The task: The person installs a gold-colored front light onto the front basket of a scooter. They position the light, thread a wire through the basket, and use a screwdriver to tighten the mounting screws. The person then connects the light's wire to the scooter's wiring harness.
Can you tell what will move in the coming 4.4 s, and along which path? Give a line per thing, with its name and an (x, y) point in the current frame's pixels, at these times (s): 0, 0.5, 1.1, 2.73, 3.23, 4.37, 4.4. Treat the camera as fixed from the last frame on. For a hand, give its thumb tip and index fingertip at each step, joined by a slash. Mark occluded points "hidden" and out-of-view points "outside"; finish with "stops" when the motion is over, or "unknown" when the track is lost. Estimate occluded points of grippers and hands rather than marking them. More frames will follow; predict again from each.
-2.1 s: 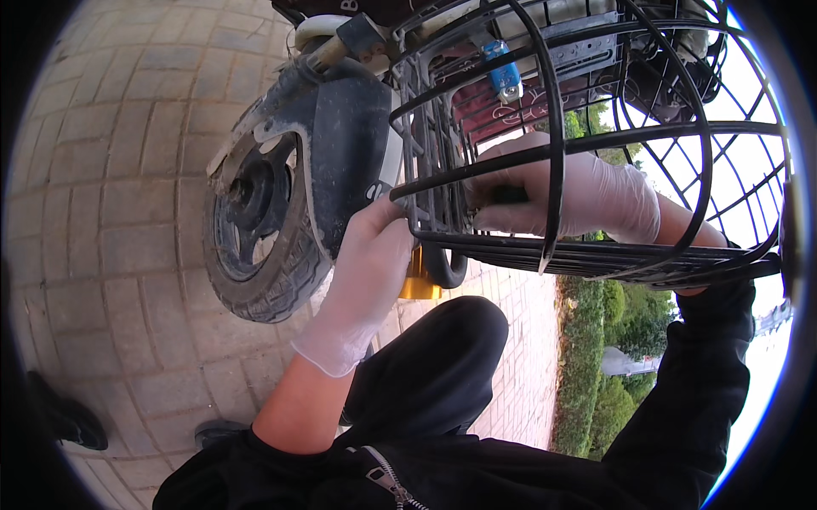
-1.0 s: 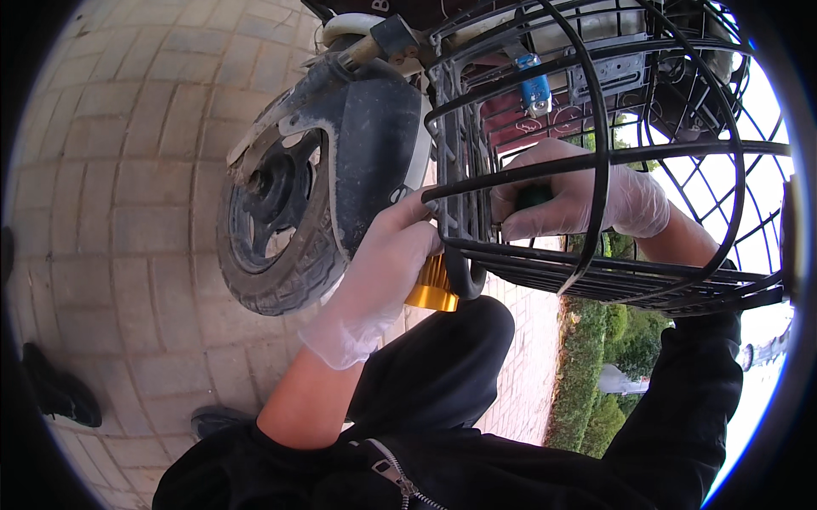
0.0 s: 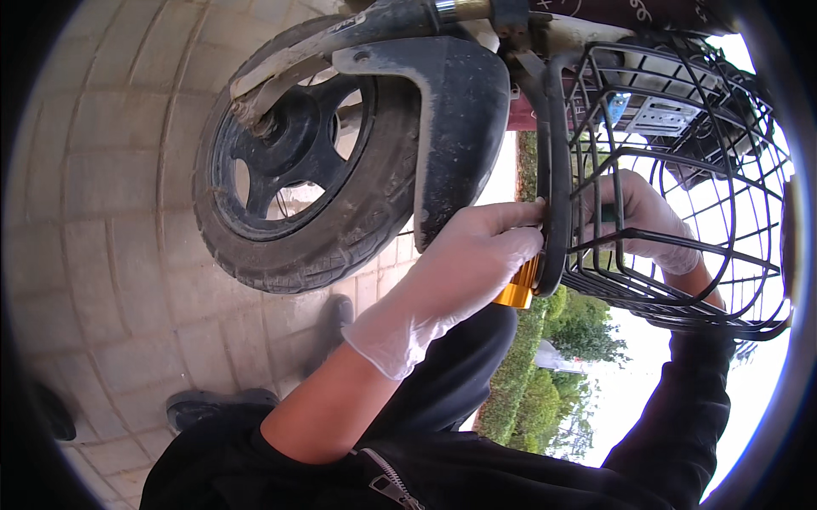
green-handled screwdriver: (605, 213) (623, 223) hidden (584, 210) (586, 201) (639, 179) (630, 180)
left hand: (538, 236)/(551, 224) (546, 274)/(559, 240) (548, 287)/(561, 254) (521, 206)/(525, 217) (500, 196)/(509, 191) (471, 202)/(478, 176) (472, 202)/(479, 176)
right hand: (577, 245)/(574, 228) (588, 253)/(586, 232) (596, 264)/(590, 244) (565, 240)/(562, 223) (573, 242)/(557, 218) (641, 193)/(625, 165) (624, 209)/(611, 180)

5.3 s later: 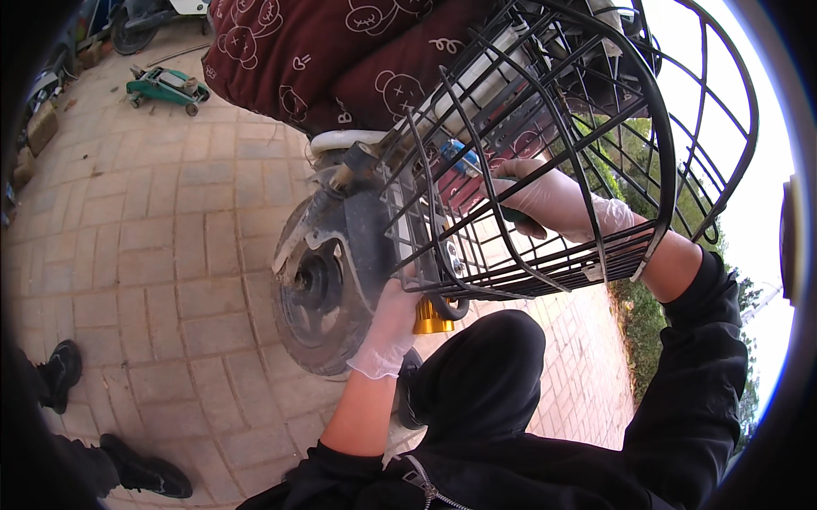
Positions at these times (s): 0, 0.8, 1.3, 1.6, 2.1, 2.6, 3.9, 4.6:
green-handled screwdriver: (513, 213) (499, 212) (509, 208) (498, 195) (517, 189) (493, 191) (527, 210) (504, 189)
right hand: (488, 186)/(491, 206) (470, 190)/(471, 198) (476, 190)/(473, 193) (499, 190)/(501, 182) (498, 162)/(473, 173) (489, 197)/(485, 180) (506, 189)/(502, 197) (505, 191)/(504, 190)

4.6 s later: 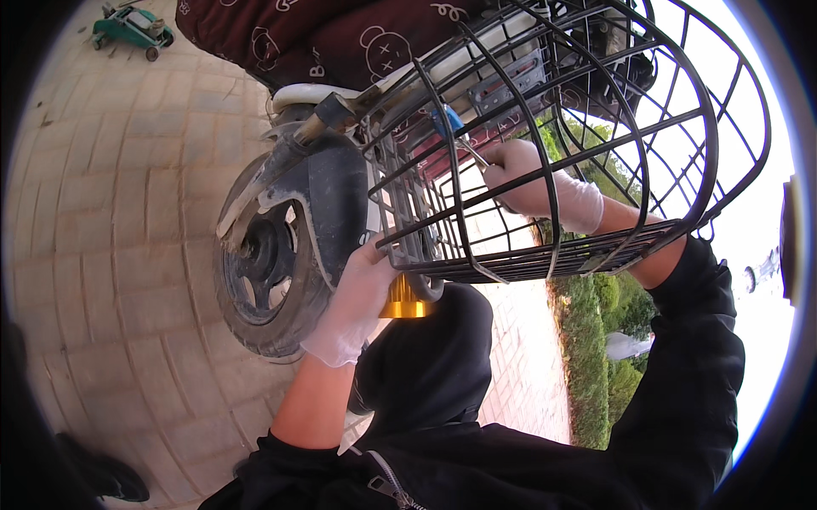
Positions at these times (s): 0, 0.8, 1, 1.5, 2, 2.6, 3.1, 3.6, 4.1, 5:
green-handled screwdriver: (486, 167) (482, 160) (488, 170) (481, 168) (477, 157) (444, 177) stops
left hand: (404, 249)/(418, 239) (401, 248)/(417, 235) (397, 248)/(415, 235) (396, 250)/(414, 234) (398, 248)/(414, 234) (401, 247)/(417, 234) (400, 242)/(415, 230) (408, 240)/(423, 231) (412, 239)/(424, 229) (413, 284)/(424, 252)
right hand: (488, 169)/(484, 169) (499, 172)/(491, 157) (490, 178)/(483, 159) (473, 179)/(487, 173) (482, 173)/(486, 177) (459, 148)/(446, 162) (436, 166)/(430, 181) (461, 241)/(440, 218) (460, 246)/(455, 228) (458, 247)/(452, 230)

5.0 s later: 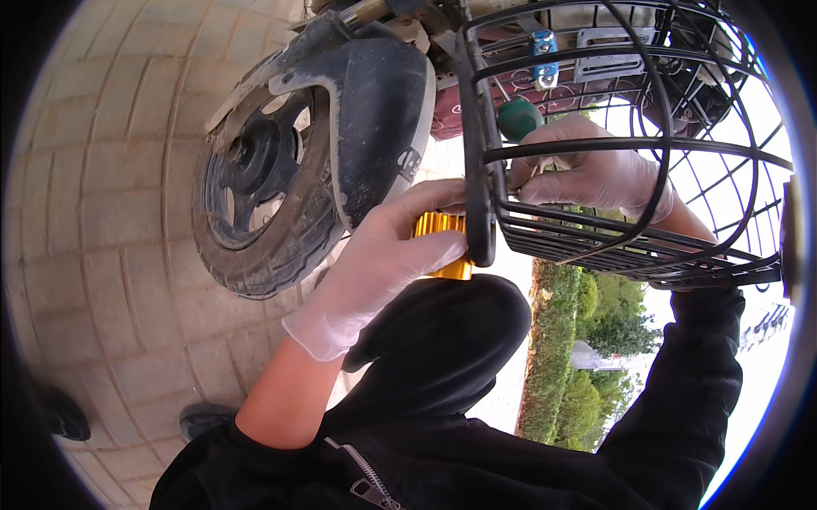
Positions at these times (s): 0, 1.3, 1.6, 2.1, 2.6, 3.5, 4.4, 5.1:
left hand: (460, 238)/(475, 201) (484, 247)/(461, 188) (487, 240)/(467, 189) (478, 251)/(489, 153) (483, 238)/(489, 153) (475, 232)/(486, 161) (477, 243)/(487, 190) (483, 243)/(494, 224)
right hand: (525, 205)/(517, 182) (554, 198)/(548, 184) (555, 207)/(550, 190) (540, 204)/(544, 188) (547, 208)/(549, 187) (549, 217)/(547, 191) stops

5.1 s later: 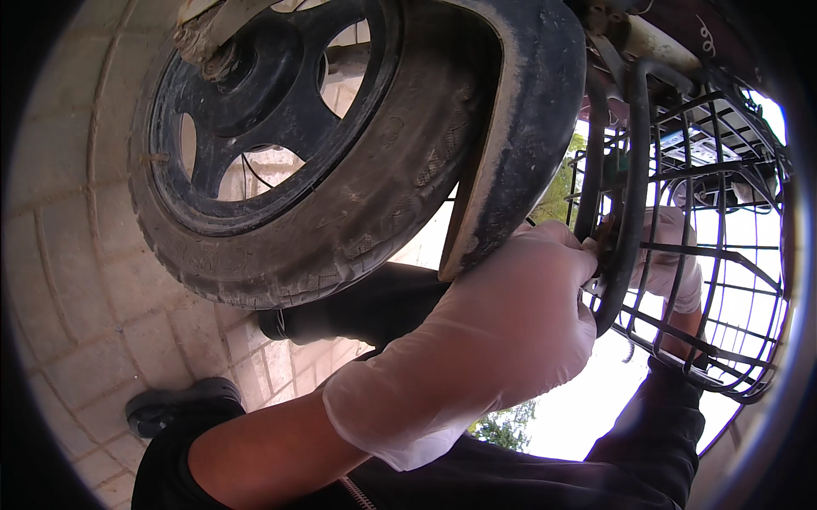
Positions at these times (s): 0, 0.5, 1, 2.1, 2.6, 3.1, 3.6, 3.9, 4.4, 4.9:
green-handled screwdriver: (615, 166) (615, 166) (615, 166) (615, 166) (615, 166) (602, 152) (658, 235) (656, 236) (676, 219) (685, 233)
left hand: (570, 310)/(573, 281) (582, 301)/(579, 279) (546, 277)/(559, 265) (518, 342)/(540, 263) (517, 339)/(537, 256) (501, 340)/(528, 220) (528, 373)/(553, 221) (520, 370)/(540, 218) (532, 369)/(546, 248) (561, 378)/(592, 211)
right hand: (613, 284)/(619, 254) (610, 281)/(608, 260) (600, 257)/(590, 230) (590, 256)/(573, 229) (618, 203)/(607, 187) (589, 181)/(585, 133) (676, 226)/(641, 210) (679, 229)/(638, 206) (683, 233)/(638, 204) (654, 234)/(699, 205)

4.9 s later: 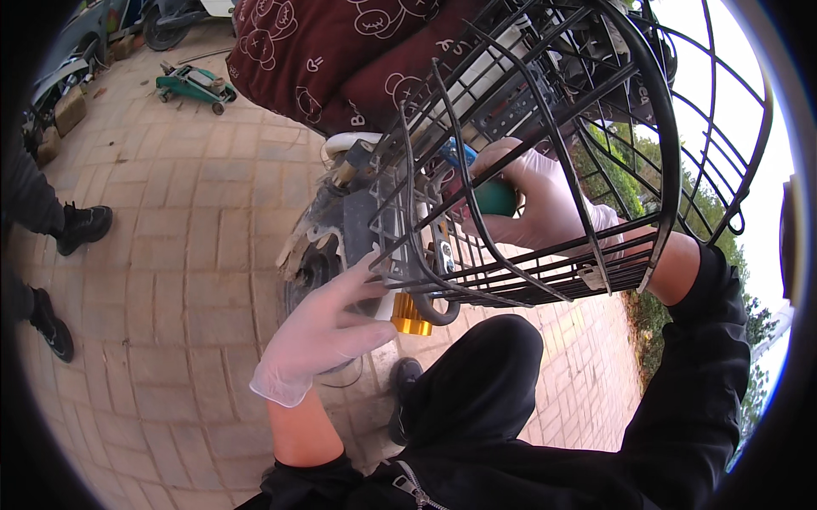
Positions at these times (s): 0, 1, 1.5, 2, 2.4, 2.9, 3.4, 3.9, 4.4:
green-handled screwdriver: (493, 196) (469, 204) (474, 214) (476, 212) (481, 213) (479, 220) (480, 222) (479, 220) (498, 218)
left hand: (383, 331)/(382, 261) (398, 289)/(357, 218) (416, 298)/(360, 211) (419, 293)/(365, 209) (417, 292)/(365, 207) (419, 291)/(369, 208) (419, 292)/(365, 208) stops
right hand: (472, 225)/(476, 174) (498, 230)/(472, 206) (487, 228)/(460, 206) (489, 233)/(467, 216) (486, 234)/(466, 211) (488, 226)/(468, 214) (487, 233)/(467, 215) (490, 228)/(468, 215) (513, 229)/(486, 216)

